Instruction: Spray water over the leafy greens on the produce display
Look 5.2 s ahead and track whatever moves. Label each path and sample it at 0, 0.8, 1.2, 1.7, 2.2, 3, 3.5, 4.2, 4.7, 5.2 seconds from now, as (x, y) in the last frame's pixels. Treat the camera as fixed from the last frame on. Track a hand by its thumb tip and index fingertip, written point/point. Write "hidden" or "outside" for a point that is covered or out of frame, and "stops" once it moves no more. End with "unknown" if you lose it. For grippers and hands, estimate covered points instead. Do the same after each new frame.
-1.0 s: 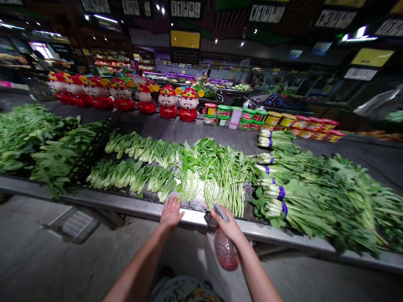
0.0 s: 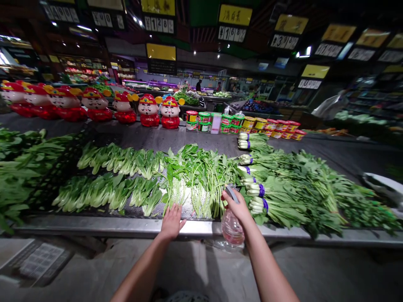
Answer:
clear pink spray bottle: (232, 223) (242, 217) (246, 220) (249, 238) (252, 253) (238, 226) (232, 220) (220, 218) (215, 216) (209, 220)
left hand: (185, 218)/(182, 205) (185, 219)/(182, 206) (185, 219)/(182, 206) (185, 219)/(182, 206) (185, 219)/(182, 206) (179, 218)/(177, 206) (174, 218)/(171, 206) (175, 218)/(171, 206) (168, 217)/(165, 206) (159, 219)/(156, 208)
right hand: (223, 191)/(222, 195) (236, 186)/(234, 188) (242, 189)/(240, 192) (241, 203)/(240, 209) (241, 215)/(241, 221) (232, 193)/(229, 197) (224, 188)/(220, 188) (210, 186)/(208, 191) (207, 185)/(205, 192) (200, 189)/(199, 196)

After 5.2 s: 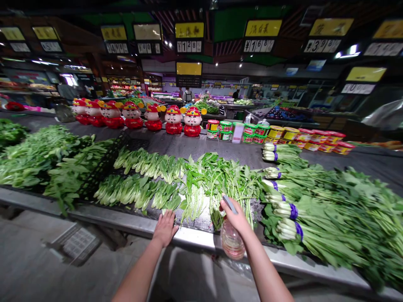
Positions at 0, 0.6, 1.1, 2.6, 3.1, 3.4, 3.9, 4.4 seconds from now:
clear pink spray bottle: (232, 236) (221, 237) (218, 247) (222, 270) (215, 247) (210, 231) (202, 229) (185, 219)
right hand: (222, 200)/(220, 208) (212, 211)/(211, 206) (208, 213)/(205, 212) (202, 229)/(201, 229) (203, 211)/(201, 211) (201, 198)/(201, 202) (196, 195)/(195, 198) (179, 187)/(182, 189)

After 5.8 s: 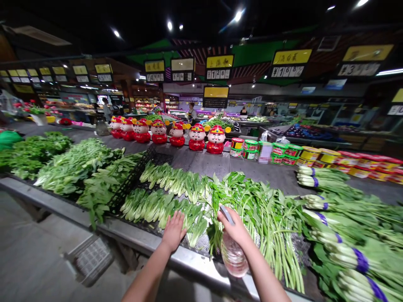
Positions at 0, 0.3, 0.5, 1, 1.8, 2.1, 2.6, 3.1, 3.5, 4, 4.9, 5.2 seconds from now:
clear pink spray bottle: (233, 250) (219, 248) (213, 251) (207, 256) (197, 240) (194, 229) (185, 229) (174, 221) (169, 220) (163, 212) (154, 215) (153, 213)
right hand: (218, 211)/(217, 214) (209, 210)/(209, 213) (204, 211)/(204, 211) (198, 212)/(199, 211) (192, 203)/(191, 210) (187, 196)/(189, 204) (180, 196)/(181, 204) (171, 190)/(172, 196) (165, 190)/(167, 196) (160, 184)/(162, 189) (152, 187)/(154, 194) (149, 185)/(151, 190)

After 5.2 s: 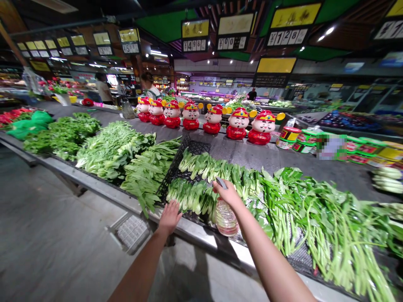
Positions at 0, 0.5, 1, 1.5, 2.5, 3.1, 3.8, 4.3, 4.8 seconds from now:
clear pink spray bottle: (226, 214) (220, 215) (222, 239) (225, 248) (236, 258) (253, 277) (270, 286) (273, 292) (268, 267)
left hand: (181, 213)/(180, 203) (181, 213)/(179, 204) (181, 214)/(179, 203) (180, 220)/(178, 206) (187, 220)/(184, 205) (198, 222)/(196, 207) (198, 221)/(195, 208) (212, 223)/(210, 209) (213, 224)/(210, 210)
right hand: (214, 181)/(214, 186) (211, 183)/(212, 190) (208, 202)/(207, 205) (208, 208)/(209, 217) (220, 216)/(218, 218) (233, 227)/(230, 228) (250, 232)/(246, 228) (253, 233)/(247, 230) (257, 219)/(252, 224)

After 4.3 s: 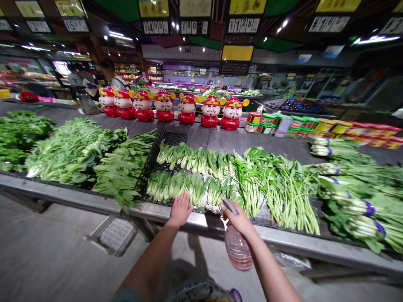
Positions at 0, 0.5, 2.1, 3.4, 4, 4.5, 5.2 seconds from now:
clear pink spray bottle: (237, 242) (233, 225) (245, 226) hidden (258, 256) (285, 268) (293, 242)
left hand: (192, 206)/(189, 194) (193, 206)/(190, 195) (193, 206)/(191, 195) (203, 208)/(201, 195) (203, 209)/(201, 195) (216, 210)/(213, 196) (229, 211)/(226, 197)
right hand: (222, 203)/(219, 203) (223, 191)/(221, 196) (238, 191)/(237, 197) unknown

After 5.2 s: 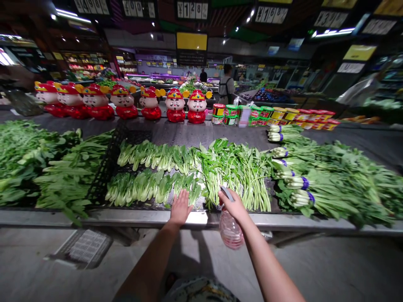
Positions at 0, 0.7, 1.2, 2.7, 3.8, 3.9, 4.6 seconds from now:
clear pink spray bottle: (230, 226) (229, 204) (233, 212) (246, 248) (255, 217) (255, 218) (258, 213)
left hand: (192, 205)/(189, 191) (189, 203)/(188, 191) (190, 203)/(188, 192) (193, 206)/(191, 195) (207, 209)/(204, 200) (207, 209)/(204, 201) (208, 209)/(205, 207)
right hand: (219, 191)/(218, 197) (220, 174)/(222, 182) (226, 183)/(224, 186) (233, 209)/(231, 211) (243, 187)/(240, 189) (242, 187)/(239, 191) (249, 179)/(247, 186)

